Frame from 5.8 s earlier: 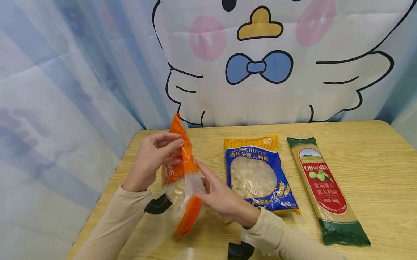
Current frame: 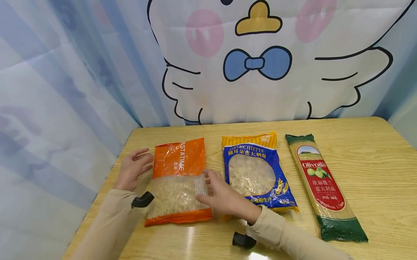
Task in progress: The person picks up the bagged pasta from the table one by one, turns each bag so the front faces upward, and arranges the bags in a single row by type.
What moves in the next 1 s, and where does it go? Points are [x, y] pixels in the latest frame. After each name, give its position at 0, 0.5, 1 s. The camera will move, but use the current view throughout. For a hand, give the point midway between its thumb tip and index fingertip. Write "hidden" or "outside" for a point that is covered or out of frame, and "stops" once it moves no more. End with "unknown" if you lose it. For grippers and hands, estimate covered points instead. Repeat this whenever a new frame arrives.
left hand: [153, 151] [158, 146] [167, 147]
right hand: [200, 182] [201, 174] [205, 169]

